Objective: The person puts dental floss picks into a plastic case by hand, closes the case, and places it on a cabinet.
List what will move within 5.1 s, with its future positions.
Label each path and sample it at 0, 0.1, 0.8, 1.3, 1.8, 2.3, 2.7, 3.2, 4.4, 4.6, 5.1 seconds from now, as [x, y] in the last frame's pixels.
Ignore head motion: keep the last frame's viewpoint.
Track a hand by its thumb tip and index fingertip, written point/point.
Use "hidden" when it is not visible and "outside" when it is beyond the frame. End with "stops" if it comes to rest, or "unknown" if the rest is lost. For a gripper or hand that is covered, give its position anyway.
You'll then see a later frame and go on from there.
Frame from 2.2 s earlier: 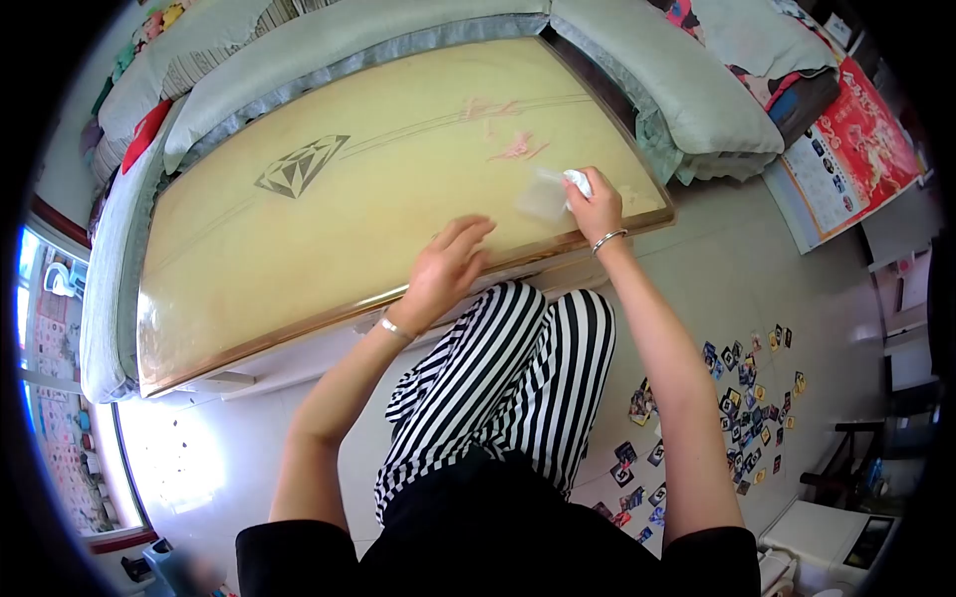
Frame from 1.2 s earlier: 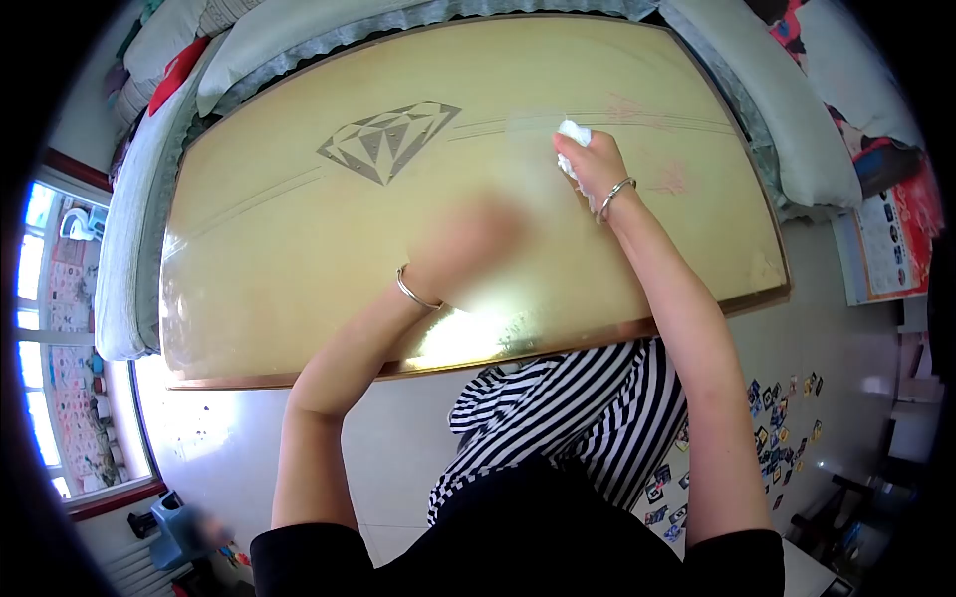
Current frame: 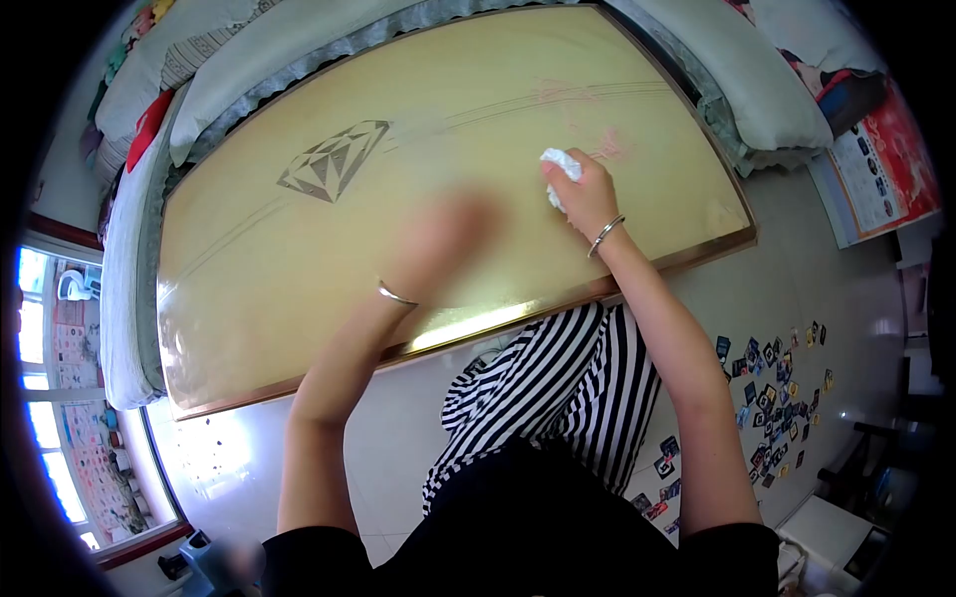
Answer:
crumpled white tissue: [559, 169] [590, 169] [621, 168] [618, 170] [604, 189] [543, 201] [514, 192] [508, 191] [503, 212] [502, 171] [500, 191]
pink dental floss pick: hidden hidden hidden hidden [553, 181] [526, 169] [500, 160] [504, 158] [479, 172] [489, 191] [498, 159]
left hand: [480, 217]/[484, 207] [522, 212]/[525, 202] [572, 159]/[566, 156] [586, 161]/[569, 156] [559, 191]/[558, 191] [524, 192]/[532, 204] [502, 191]/[512, 194] [498, 198]/[504, 197] [472, 193]/[473, 204] [477, 192]/[490, 199] [482, 207]/[493, 204]
right hand: [544, 168]/[552, 171] [573, 163]/[577, 167] [613, 154]/[610, 158] [610, 154]/[604, 158] [609, 154]/[594, 174] [541, 176]/[540, 187] [520, 165]/[525, 182] [512, 166]/[522, 177] [505, 179]/[511, 196] [508, 144]/[512, 163] [488, 175]/[492, 186]

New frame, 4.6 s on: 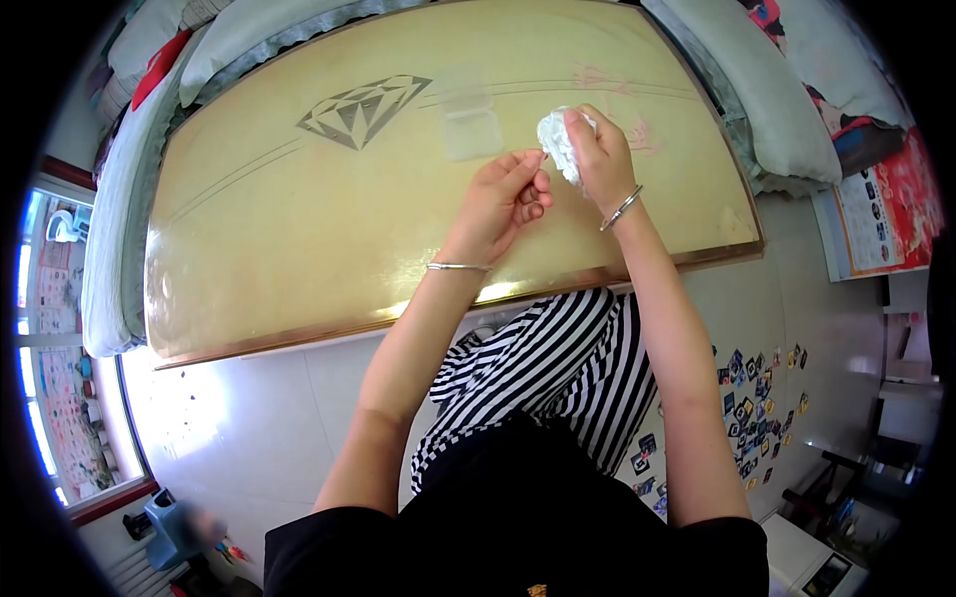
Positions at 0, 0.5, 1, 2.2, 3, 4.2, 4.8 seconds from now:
crumpled white tissue: [557, 142] [554, 160] [563, 142] [542, 199] [530, 152] [508, 129] [503, 130]
pink dental floss pick: [544, 158] [557, 130] [527, 166] [510, 166] [473, 143] [471, 140] [471, 134]
left hand: [532, 156]/[543, 166] [534, 172]/[543, 172] [522, 142]/[523, 145] [504, 151]/[517, 151] [429, 142]/[438, 145] [447, 142]/[446, 137] [449, 126]/[447, 125]
right hand: [569, 118]/[567, 137] [548, 142]/[545, 155] [548, 136]/[552, 132] [534, 176]/[533, 183] [500, 135]/[502, 140] [491, 133]/[499, 135] [490, 135]/[500, 138]

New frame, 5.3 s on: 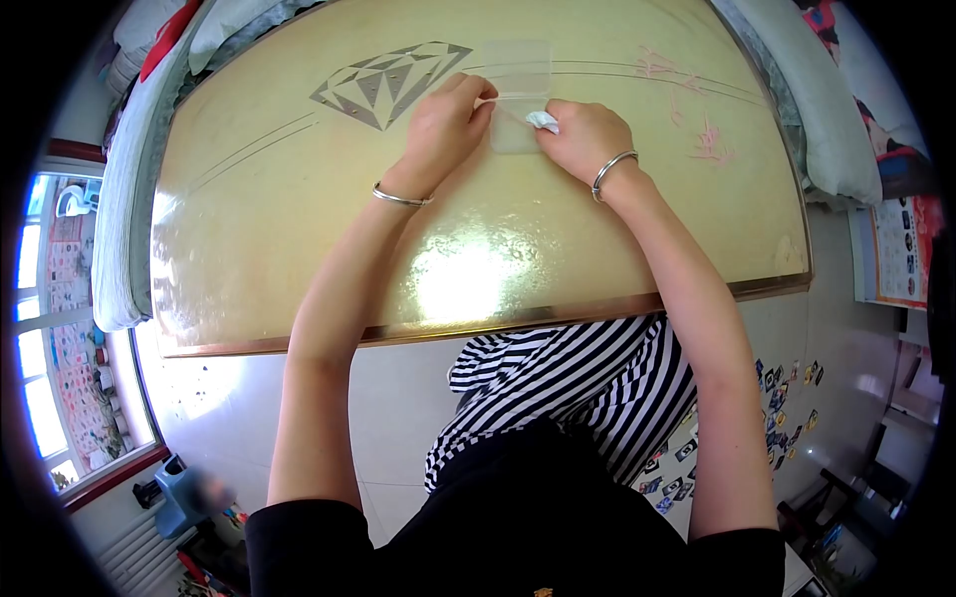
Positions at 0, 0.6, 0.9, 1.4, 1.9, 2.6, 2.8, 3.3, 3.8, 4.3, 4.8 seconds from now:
crumpled white tissue: [544, 121] [545, 129] [566, 125] [562, 126] [617, 163] [763, 201] [775, 210] [752, 189] [715, 156] [691, 157] [669, 192]
pink dental floss pick: hidden hidden hidden hidden hidden hidden hidden hidden [690, 159] [662, 161] [647, 148]
left hand: [491, 101]/[490, 91] [491, 128]/[491, 117] [495, 122]/[495, 111] [517, 149]/[520, 130] [525, 153]/[527, 127] [706, 169]/[706, 158] [711, 163]/[705, 155] [691, 162]/[686, 156] [689, 165]/[687, 163] [656, 178]/[652, 171] [638, 171]/[638, 168]
right hand: [548, 130]/[554, 129] [540, 133]/[551, 134] [552, 129]/[552, 124] [541, 132]/[547, 133] [595, 145]/[597, 151] [800, 193]/[775, 182] [806, 199]/[790, 200] [781, 177]/[760, 176] [743, 143]/[725, 134] [695, 153]/[697, 140] [670, 161]/[657, 168]

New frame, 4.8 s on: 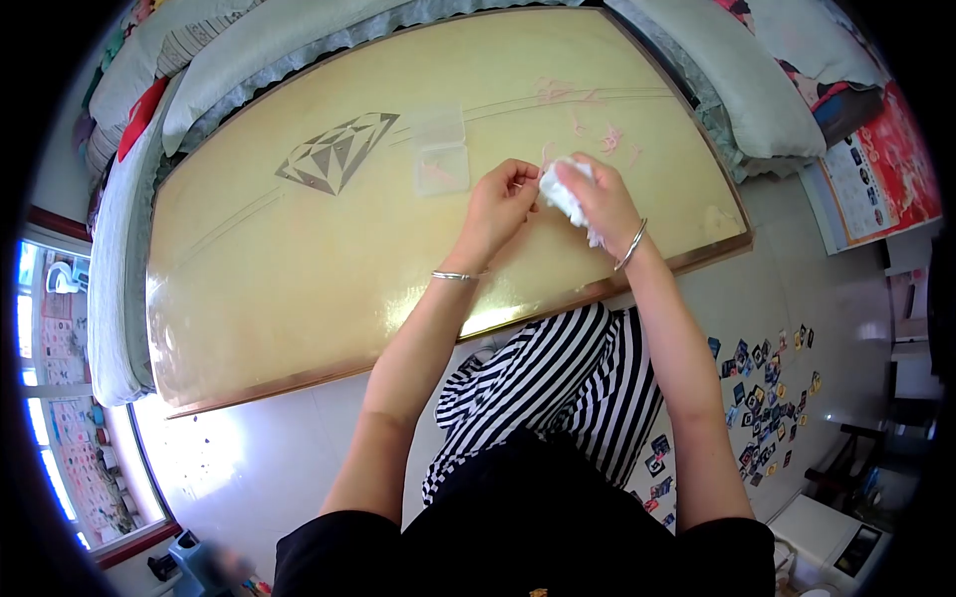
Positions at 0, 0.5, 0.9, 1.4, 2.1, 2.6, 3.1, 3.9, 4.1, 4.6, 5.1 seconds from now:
crumpled white tissue: [565, 191] [566, 166] [559, 179] [554, 199] [567, 156] [565, 190] [574, 198] [552, 169] [518, 162] [472, 149] [456, 160]
pink dental floss pick: [542, 161] [555, 186] [532, 152] [521, 158] [524, 159] [520, 160] [522, 159] [524, 162] [483, 155] [431, 147] [434, 162]
left hand: [538, 182]/[540, 180] [537, 178]/[548, 180] [533, 175]/[539, 177] [525, 175]/[525, 171] [522, 170]/[530, 170] [512, 167]/[523, 169] [523, 168]/[528, 169] [521, 169]/[523, 166] [491, 160]/[491, 157] [416, 157]/[416, 149] [413, 172]/[428, 159]
right hand: [558, 165]/[552, 175] [557, 145]/[543, 148] [558, 158]/[553, 159] [548, 170]/[537, 165] [559, 135]/[551, 127] [548, 167]/[544, 163] [556, 186]/[553, 182] [537, 134]/[534, 145] [489, 135]/[489, 143] [439, 140]/[444, 144] [445, 157]/[451, 158]

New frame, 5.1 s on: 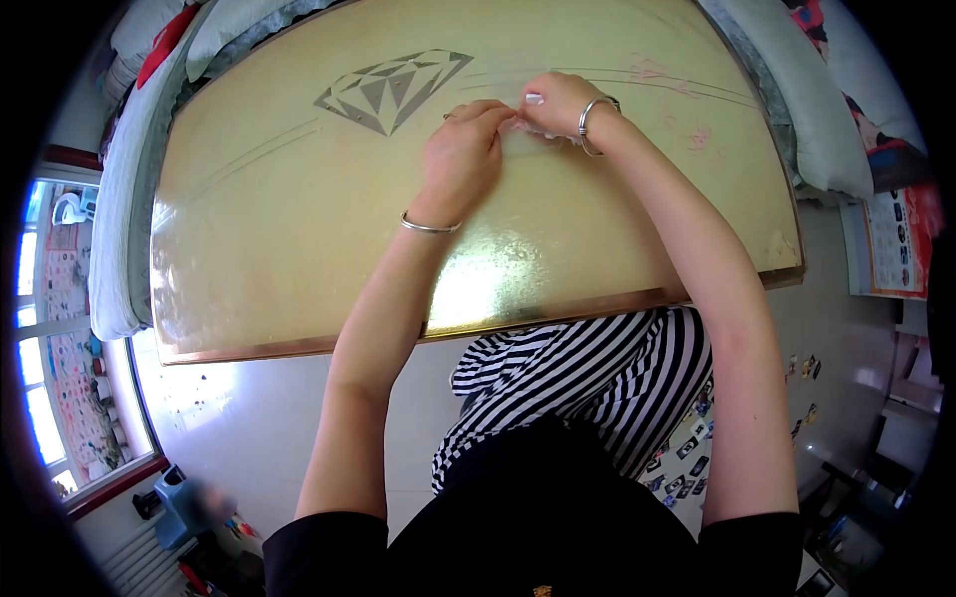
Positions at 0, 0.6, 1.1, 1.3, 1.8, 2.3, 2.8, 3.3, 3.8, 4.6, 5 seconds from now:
crumpled white tissue: [539, 122] [552, 141] [614, 156] [645, 170] [698, 169] [711, 168] [706, 163] [688, 196] [685, 175] [708, 224] [657, 254]
clear hinged plastic case: [521, 122] [523, 110] [544, 104] [531, 112] stops
pink dental floss pick: hidden hidden hidden hidden [694, 117] [683, 140] [670, 168] [654, 200] [645, 199] [664, 242] [642, 199]
left hand: [492, 126]/[512, 115] [492, 140]/[517, 125] [551, 143]/[560, 123] [636, 154]/[622, 142] [691, 143]/[688, 140] [667, 114]/[656, 110] [657, 136]/[644, 123] [657, 210]/[651, 204] [629, 216]/[625, 211] [654, 233]/[660, 234] [624, 209]/[627, 210]
right hand: [528, 116]/[533, 118] [536, 132]/[543, 140] [609, 115]/[596, 129] [667, 120]/[638, 136] [714, 153]/[699, 156] [714, 162]/[712, 160] [709, 160]/[709, 152] [690, 195]/[695, 182] [680, 173]/[678, 168] [692, 211]/[682, 207] [643, 245]/[640, 237]

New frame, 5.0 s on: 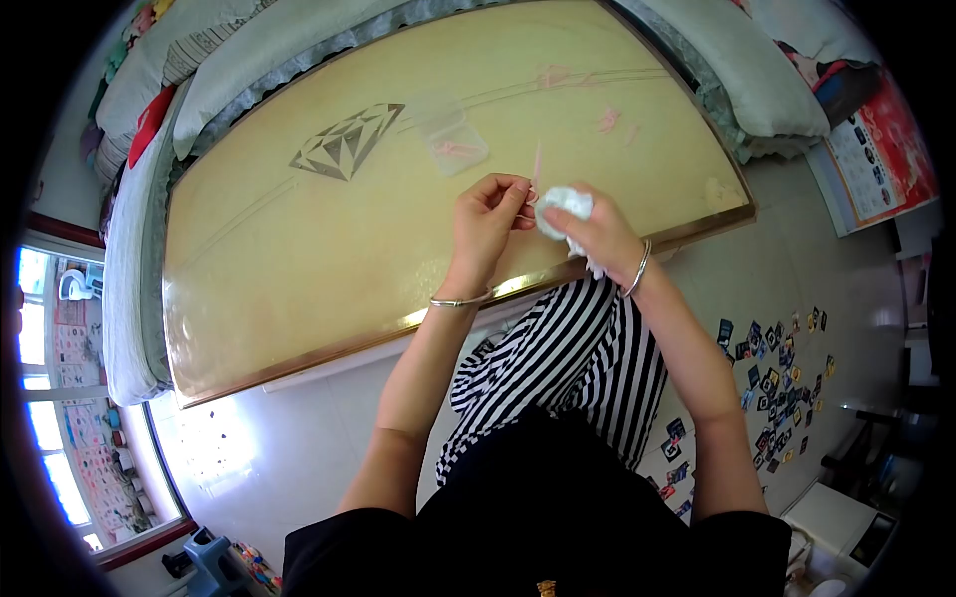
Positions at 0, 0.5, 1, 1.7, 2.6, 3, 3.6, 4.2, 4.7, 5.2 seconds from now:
crumpled white tissue: [565, 213] [574, 177] [591, 152] [571, 179] [507, 156] [495, 183] [485, 155] [479, 166] [482, 166] [606, 142]
pink dental floss pick: [535, 172] [537, 184] [538, 172] [523, 161] [478, 173] [448, 168] [450, 142] [451, 149] hidden hidden
left hand: [521, 183]/[528, 186] [526, 183]/[530, 186] [527, 186]/[533, 190] [510, 178]/[514, 184] [467, 184]/[471, 188] [436, 177]/[439, 180] [439, 134]/[442, 136] [444, 137]/[445, 135] [436, 147]/[438, 143] [572, 133]/[572, 128]
right hand: [545, 207]/[549, 206] [554, 179]/[551, 176] [577, 139]/[564, 138] [546, 178]/[546, 181] [484, 150]/[485, 155] [472, 189]/[473, 190] [479, 159]/[472, 146] [477, 170]/[470, 154] [482, 168]/[474, 157] [596, 140]/[595, 137]

